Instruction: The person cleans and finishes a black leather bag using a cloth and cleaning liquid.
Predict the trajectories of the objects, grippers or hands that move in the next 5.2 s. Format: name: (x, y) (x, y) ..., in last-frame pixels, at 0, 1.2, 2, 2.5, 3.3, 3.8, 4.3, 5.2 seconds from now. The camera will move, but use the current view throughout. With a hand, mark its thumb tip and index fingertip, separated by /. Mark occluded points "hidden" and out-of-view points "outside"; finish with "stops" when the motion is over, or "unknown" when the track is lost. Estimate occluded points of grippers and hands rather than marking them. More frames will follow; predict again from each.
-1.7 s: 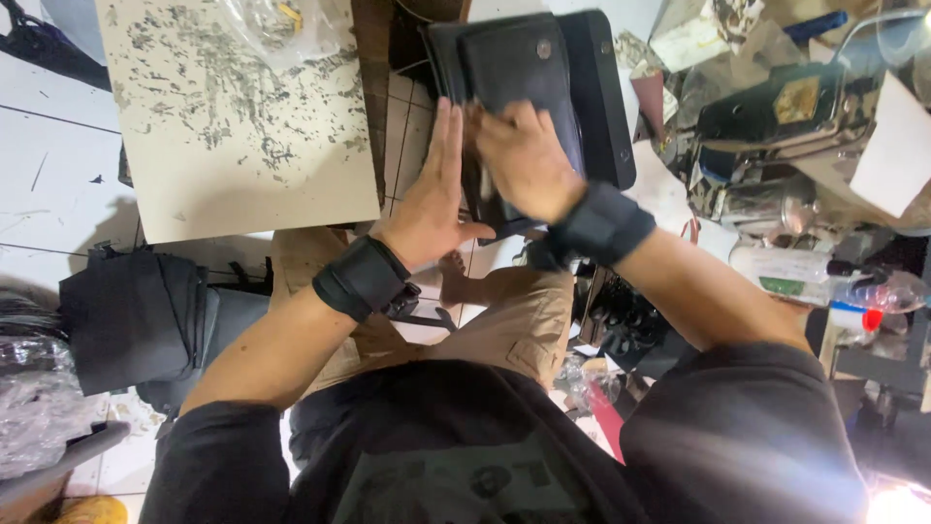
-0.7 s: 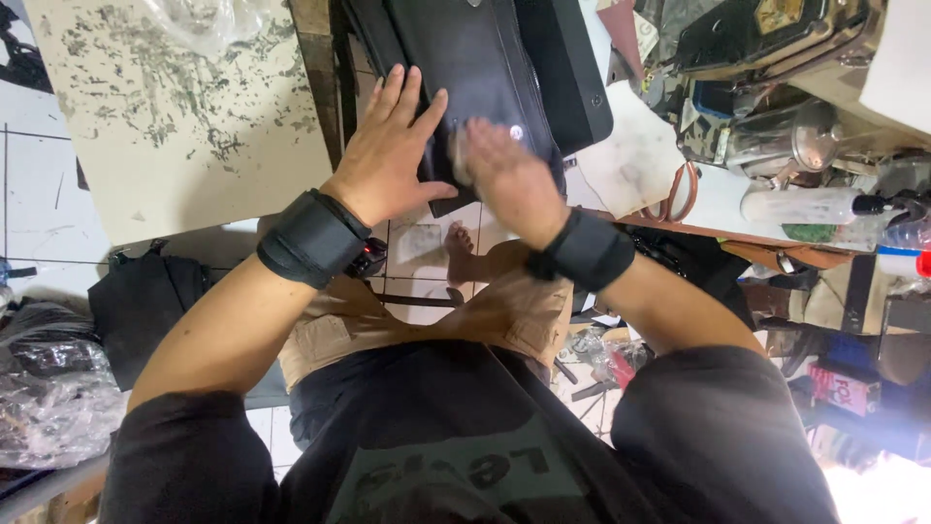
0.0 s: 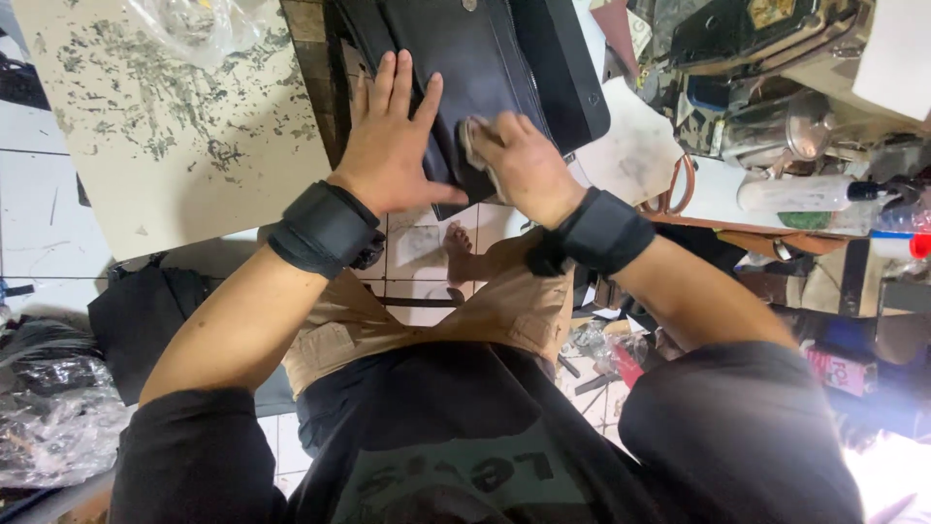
black leather bag: (465, 76) (468, 59) (474, 63) (477, 76) (465, 64) (466, 62) (448, 117) (462, 153)
beige rag: (474, 143) (490, 21) (442, 167) (518, 162) (613, 132) (618, 190) (656, 156) (518, 250)
left hand: (466, 193)/(439, 74) (448, 219)/(442, 105) (443, 205)/(447, 98) (451, 208)/(451, 94) (462, 125)/(361, 76) (417, 87)/(372, 23) (416, 38)/outside (447, 207)/(484, 96)
right hand: (492, 161)/(472, 132) (505, 51)/outside (464, 203)/(438, 177) (515, 185)/(504, 167) (614, 152)/(614, 111) (623, 202)/(608, 189) (673, 160)/(667, 137) (539, 257)/(526, 238)

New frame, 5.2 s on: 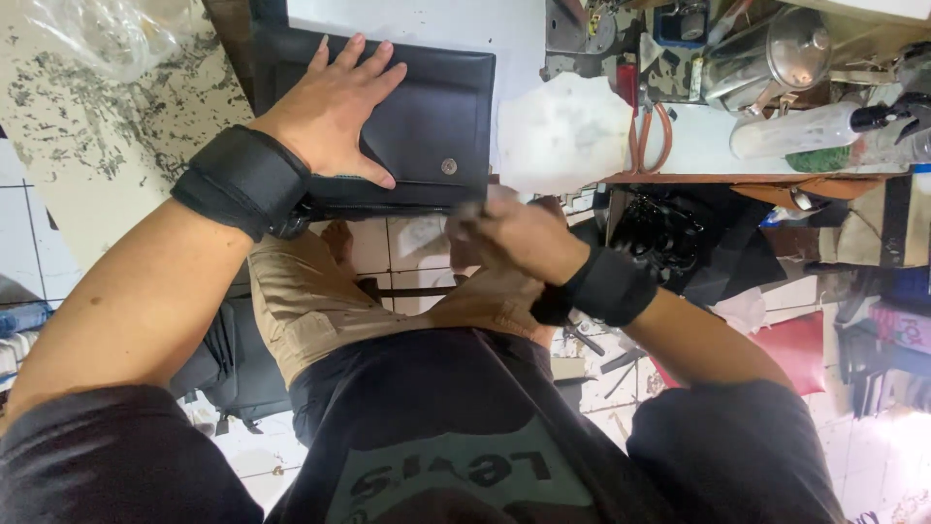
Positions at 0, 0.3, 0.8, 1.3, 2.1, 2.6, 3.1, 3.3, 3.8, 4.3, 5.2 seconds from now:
black leather bag: (390, 128) (390, 130) (382, 123) (390, 116) (392, 115) (392, 124) (389, 140) (387, 140) (372, 135) (384, 161) (337, 120)
beige rag: (473, 221) (528, 154) (410, 118) (463, 91) (495, 172) hidden hidden hidden hidden outside outside
white fabric piece: (564, 132) (564, 132) (564, 132) (564, 132) (571, 190) hidden hidden hidden hidden hidden hidden
left hand: (387, 186)/(400, 64) (344, 187)/(344, 67) (327, 177)/(304, 56) (336, 169)/(312, 44) (334, 170)/(310, 52) (324, 183)/(299, 65) (326, 171)/(299, 99) (326, 171)/(296, 111) (307, 187)/(283, 82) (315, 214)/(292, 91) (279, 165)/(247, 28)
right hand: (496, 226)/(480, 208) (541, 168)/(526, 146) (431, 150)/(398, 110) (479, 141)/(459, 95) (510, 208)/(497, 175) (585, 117)/(603, 76) (557, 177)/(562, 148) (549, 183)/(551, 157) (472, 253)/(464, 240) (398, 216)/(387, 196) (338, 208)/(339, 190)

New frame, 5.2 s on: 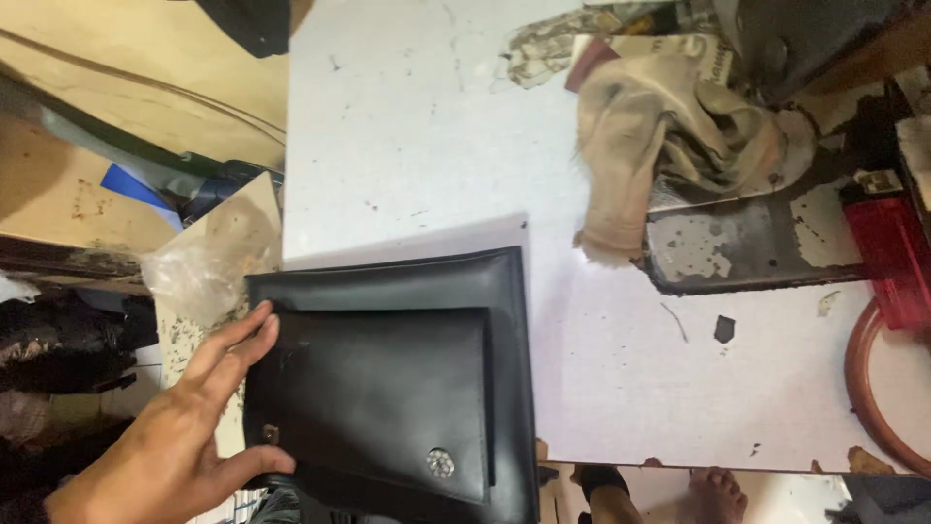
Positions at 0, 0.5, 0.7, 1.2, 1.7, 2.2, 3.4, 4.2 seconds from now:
black leather bag: (386, 390) (359, 400) (376, 389) (381, 339) (381, 342) (390, 410) (368, 429) outside
left hand: (288, 462)/(273, 324) (256, 468)/(259, 324) (288, 452)/(286, 321) (321, 383)/(295, 276) (329, 411)/(342, 393) (345, 494)/(404, 454) (292, 491)/(387, 461) outside
right hand: (512, 393)/(518, 371) (554, 404)/(566, 390) (588, 443)/(603, 432) (664, 497)/(676, 503) outside (731, 513)/(764, 463) outside unknown

